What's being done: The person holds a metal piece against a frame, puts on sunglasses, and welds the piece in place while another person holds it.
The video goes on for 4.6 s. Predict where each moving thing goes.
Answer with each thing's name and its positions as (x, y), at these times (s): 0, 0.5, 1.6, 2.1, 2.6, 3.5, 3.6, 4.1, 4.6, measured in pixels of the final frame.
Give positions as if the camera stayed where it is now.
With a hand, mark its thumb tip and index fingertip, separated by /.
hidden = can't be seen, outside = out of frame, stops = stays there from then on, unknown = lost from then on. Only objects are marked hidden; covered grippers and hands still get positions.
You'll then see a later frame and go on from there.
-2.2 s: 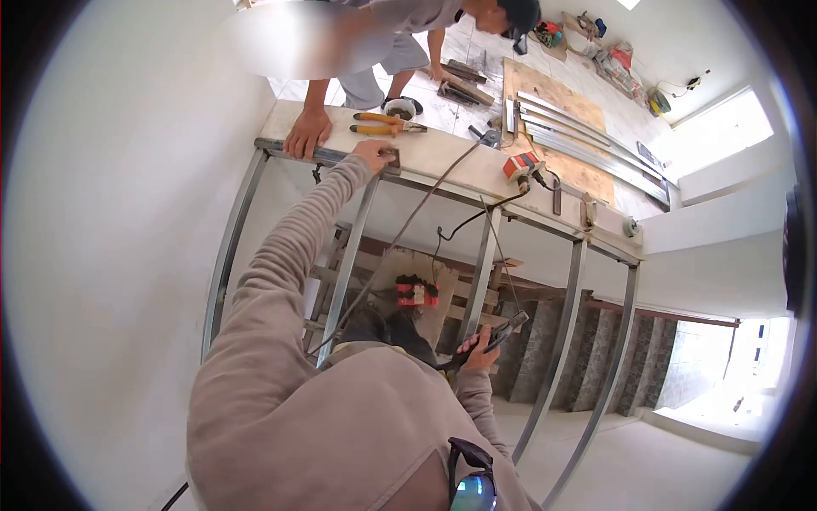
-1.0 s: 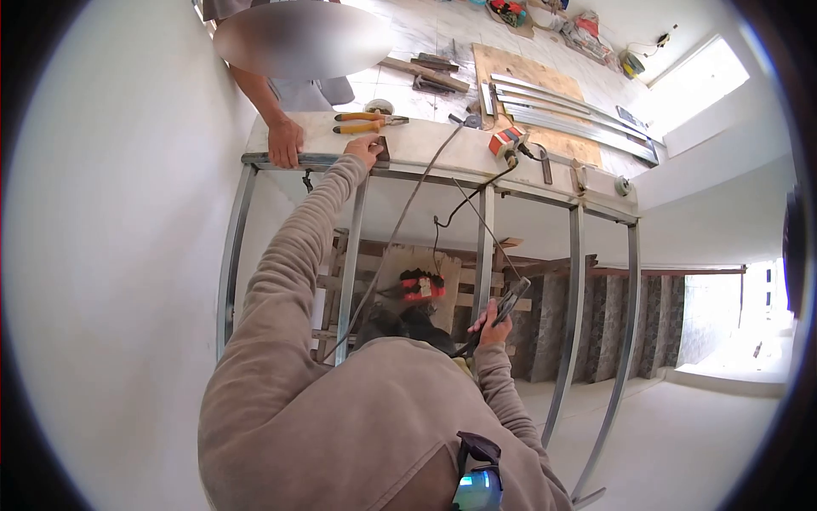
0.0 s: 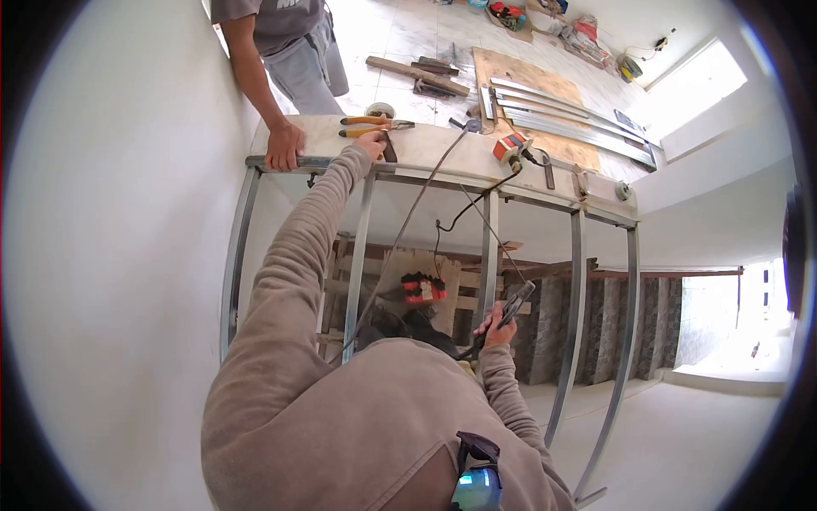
left hand: (387, 143)/(388, 144) (379, 135)/(400, 129) (391, 152)/(391, 146) (392, 152)/(392, 145) (390, 148)/(392, 141) (394, 150)/(390, 144) stops

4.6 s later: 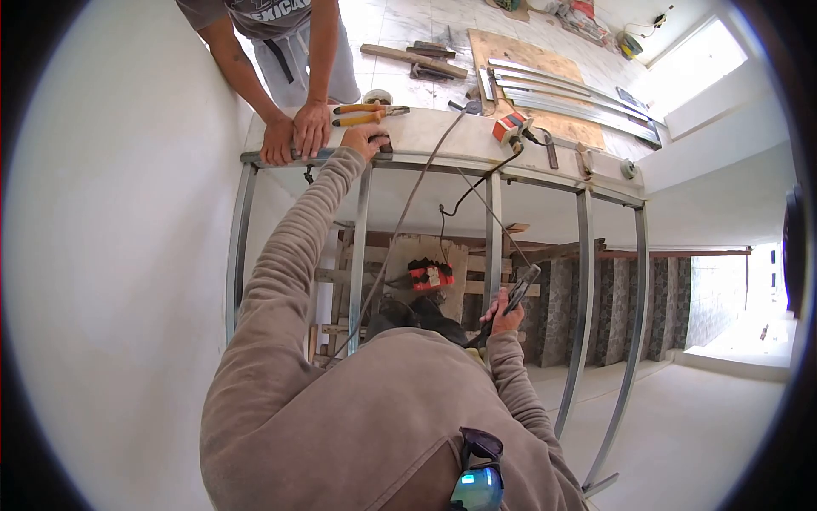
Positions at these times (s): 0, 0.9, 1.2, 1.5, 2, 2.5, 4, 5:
small dark metal piece: (384, 143) (385, 141) (407, 114) (422, 129) stops
welding electrode holder with rod: (514, 295) (511, 299) (515, 295) (516, 295) (518, 293) (521, 288) (539, 310) (551, 344)
left hand: (388, 141)/(383, 134) (383, 138)/(382, 132) (403, 116)/(407, 111) (435, 102)/(427, 104) (436, 359)/(445, 354) (535, 479)/(555, 481) (431, 333)/(438, 275) outside
right hand: (504, 289)/(498, 297) (503, 289)/(498, 296) (503, 290)/(498, 297) (504, 291)/(499, 299) (504, 290)/(499, 298) (509, 283)/(506, 294) (520, 308)/(517, 311) (539, 344)/(535, 341)

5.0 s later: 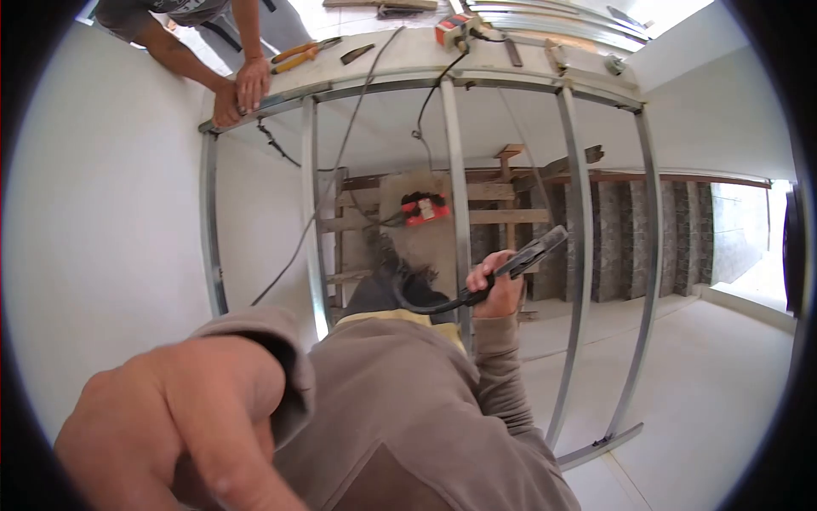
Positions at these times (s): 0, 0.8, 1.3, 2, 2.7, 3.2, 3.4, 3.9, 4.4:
welding electrode holder with rod: (521, 259) (525, 268) (532, 277) (520, 275) (501, 269) hidden hidden hidden (508, 269)
long gray welding ground cable: (340, 156) (340, 156) (218, 156) (171, 166) (218, 186) stops
left hand: outside (375, 152)/(385, 155) (257, 80)/(264, 76) (167, 114)/(178, 109) (408, 224)/(408, 223) (452, 216)/(453, 212) (452, 210)/(453, 206) (457, 206)/(456, 205) (373, 77)/(370, 82)
right hand: (503, 259)/(501, 257) (515, 262)/(508, 267) (523, 269)/(515, 275) (505, 265)/(505, 268) (494, 271)/(494, 268) (487, 248)/(485, 244) (489, 247)/(487, 243) (490, 253)/(490, 248) (489, 264)/(491, 260)

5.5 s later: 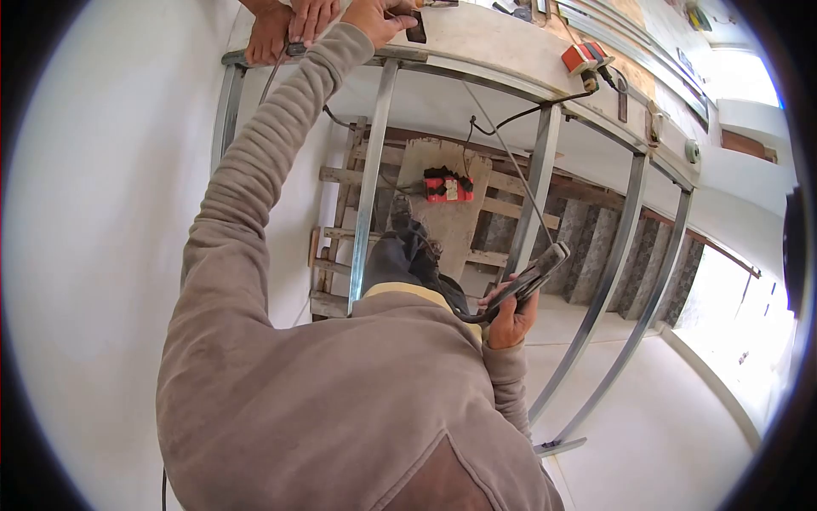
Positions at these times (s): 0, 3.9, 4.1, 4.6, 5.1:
small dark metal piece: (416, 27) hidden (418, 48) stops
welding electrode holder with rod: (529, 280) hidden (537, 253) (537, 233) (533, 217)

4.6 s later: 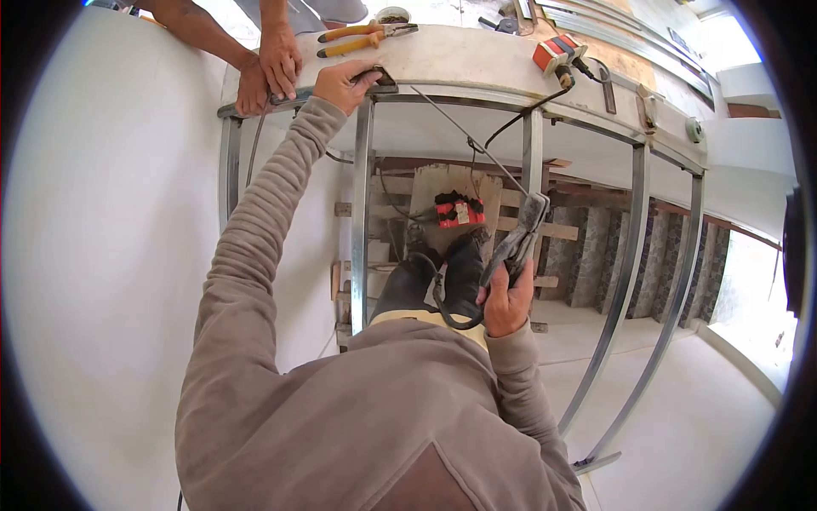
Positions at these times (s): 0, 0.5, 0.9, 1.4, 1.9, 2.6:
welding electrode holder with rod: (518, 240) (515, 225) (514, 221) stops
right hand: (499, 263)/(502, 255) (502, 244)/(502, 239) (499, 243)/(499, 238) stops

